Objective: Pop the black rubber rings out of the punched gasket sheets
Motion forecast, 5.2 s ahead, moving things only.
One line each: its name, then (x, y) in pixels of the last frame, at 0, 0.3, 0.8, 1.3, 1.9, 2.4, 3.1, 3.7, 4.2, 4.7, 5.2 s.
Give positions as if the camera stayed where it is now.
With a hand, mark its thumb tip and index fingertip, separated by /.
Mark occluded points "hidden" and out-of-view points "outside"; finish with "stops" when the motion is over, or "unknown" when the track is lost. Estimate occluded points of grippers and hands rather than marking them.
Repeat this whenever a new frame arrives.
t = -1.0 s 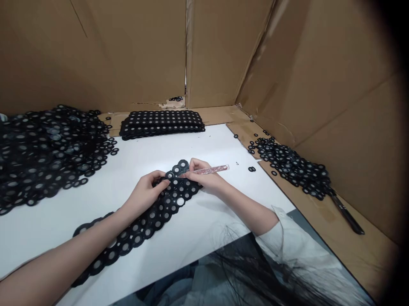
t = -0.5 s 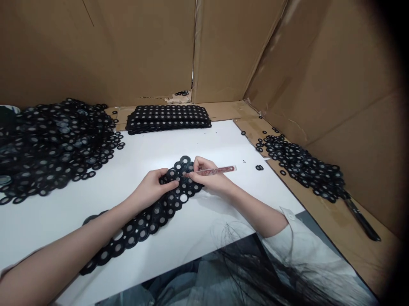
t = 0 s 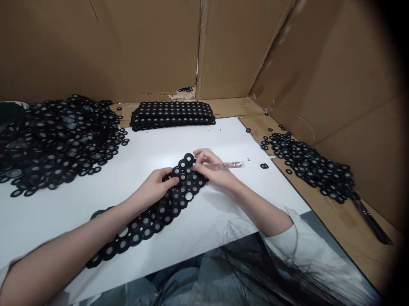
pink craft knife: (221, 166) (198, 188) (193, 170) (336, 144) (208, 166) (216, 164) (212, 164) (205, 184) (212, 164) (211, 170) (213, 164)
left hand: (181, 177)/(182, 182) (182, 176)/(185, 177) (183, 178)/(182, 183) (182, 177)/(181, 179) (173, 177)/(174, 168) (179, 179)/(177, 169) (179, 183)/(177, 172) (178, 183)/(176, 173) (177, 177)/(178, 177) (175, 174)/(175, 179) (175, 175)/(172, 176)
right hand: (198, 164)/(201, 165) (195, 172)/(181, 166) (201, 148)/(198, 153) (329, 128)/(304, 132) (188, 167)/(193, 174) (191, 167)/(201, 173) (186, 171)/(197, 176) (184, 181)/(193, 184) (188, 173)/(201, 177) (185, 167)/(192, 174) (188, 167)/(197, 174)

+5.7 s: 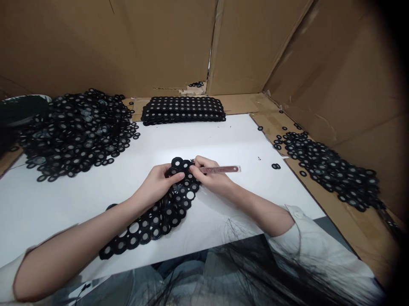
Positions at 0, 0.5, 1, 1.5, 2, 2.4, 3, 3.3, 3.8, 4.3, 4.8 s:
black punched rubber gasket sheet: (163, 212) (163, 211) (164, 212) (163, 214) (163, 217) (163, 217) (167, 219) (171, 214) (169, 216) stops
pink craft knife: (216, 169) (219, 169) (221, 160) (217, 170) (219, 159) (220, 158) (210, 183) (228, 153) (225, 158) (224, 166) (214, 175)
left hand: (186, 172)/(186, 175) (185, 172)/(184, 176) (189, 179)/(190, 172) (187, 179)/(187, 179) (188, 182)/(191, 174) (186, 182)/(188, 177) (188, 180)/(188, 174) (190, 174)/(191, 175) (178, 164)/(182, 170) (182, 166)/(183, 171) (179, 169)/(181, 176)
right hand: (192, 167)/(202, 173) (194, 166)/(203, 172) (195, 164)/(204, 172) (192, 171)/(202, 176) (195, 169)/(208, 173) (196, 165)/(205, 172) (190, 174)/(199, 179) (205, 166)/(213, 172) (198, 158)/(205, 168) (195, 161)/(202, 170) (191, 164)/(199, 171)

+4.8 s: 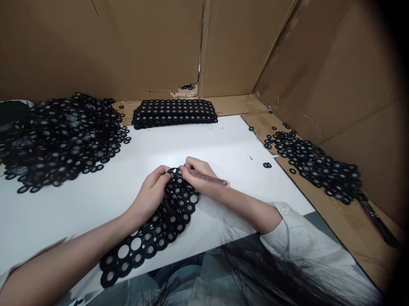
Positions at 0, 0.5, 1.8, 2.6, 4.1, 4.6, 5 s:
black punched rubber gasket sheet: (161, 224) (160, 223) (157, 225) (157, 226) (155, 226) (139, 229) (124, 236)
pink craft knife: (207, 178) (218, 167) (220, 166) (208, 181) (215, 166) (210, 164) (201, 162)
left hand: (172, 173)/(174, 180) (174, 171)/(172, 172) (179, 176)/(179, 172) (180, 176)/(181, 177) (177, 176)/(178, 179) (142, 166)/(148, 158) (114, 171)/(124, 161)
right hand: (184, 168)/(193, 174) (190, 165)/(202, 173) (193, 164)/(202, 171) (185, 170)/(194, 177) (192, 162)/(198, 168) (213, 155)/(206, 153) (121, 175)/(127, 180)

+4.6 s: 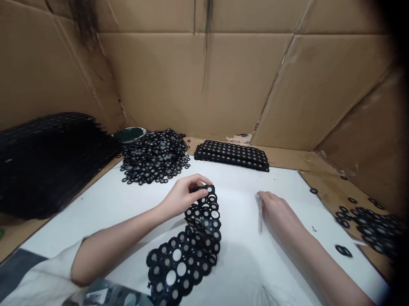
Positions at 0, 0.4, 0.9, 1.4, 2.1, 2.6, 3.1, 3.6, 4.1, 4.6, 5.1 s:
black punched rubber gasket sheet: (193, 245) (183, 244) (180, 242) (184, 243) (191, 244) stops
pink craft knife: (260, 212) (254, 206) stops
left hand: (208, 191)/(212, 186) (192, 188)/(197, 183) (170, 174)/(173, 175) (190, 189)/(192, 192) (195, 195)/(195, 197) (189, 193)/(192, 190) (194, 195)/(196, 200) (194, 200)/(196, 197) (180, 180)/(183, 186) (196, 201)/(198, 200) (197, 201)/(198, 204)
right hand: (266, 204)/(257, 198) (195, 193)/(195, 198) (193, 199)/(194, 198) (197, 196)/(197, 199) (198, 195)/(198, 199) (201, 192)/(205, 192) (198, 197)/(201, 191) (200, 195)/(204, 197) (201, 199)/(205, 199) (202, 197)/(205, 196) (202, 200)/(203, 196)

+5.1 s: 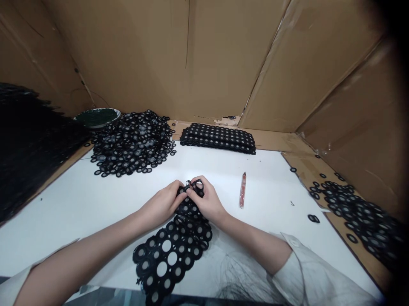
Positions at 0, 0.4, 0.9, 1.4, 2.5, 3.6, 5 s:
black punched rubber gasket sheet: (178, 238) (179, 239) (180, 239) (180, 239) (180, 241) (178, 243) (188, 233)
left hand: (185, 191)/(186, 193) (158, 168)/(165, 171) (184, 190)/(184, 189) (170, 177)/(173, 175) (176, 178)/(179, 185) (184, 187)/(187, 189) (200, 184)/(202, 185)
right hand: (189, 189)/(191, 185) (190, 187)/(192, 188) (193, 186)/(194, 186) (190, 190)/(193, 191) (191, 188)/(187, 191) (189, 192)/(186, 196) (200, 191)/(196, 184)

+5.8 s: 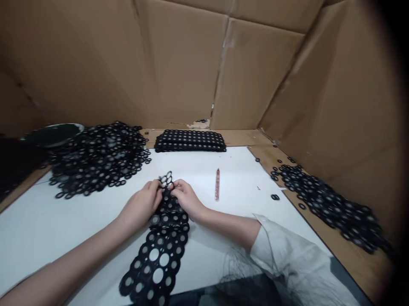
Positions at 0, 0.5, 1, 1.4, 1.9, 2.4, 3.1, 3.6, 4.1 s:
left hand: (161, 190)/(162, 189) (163, 200)/(164, 202) (141, 179)/(145, 181) (158, 194)/(160, 196) (164, 195)/(164, 201) (129, 174)/(134, 177) (157, 193)/(158, 193) (164, 196)/(167, 193) (159, 195)/(164, 196)
right hand: (172, 193)/(170, 190) (163, 199)/(167, 196) (170, 190)/(176, 191) (165, 196)/(174, 191) (165, 199)/(170, 195) (171, 195)/(177, 191) (165, 196)/(168, 195) (167, 193)/(164, 197) (166, 193)/(164, 200)

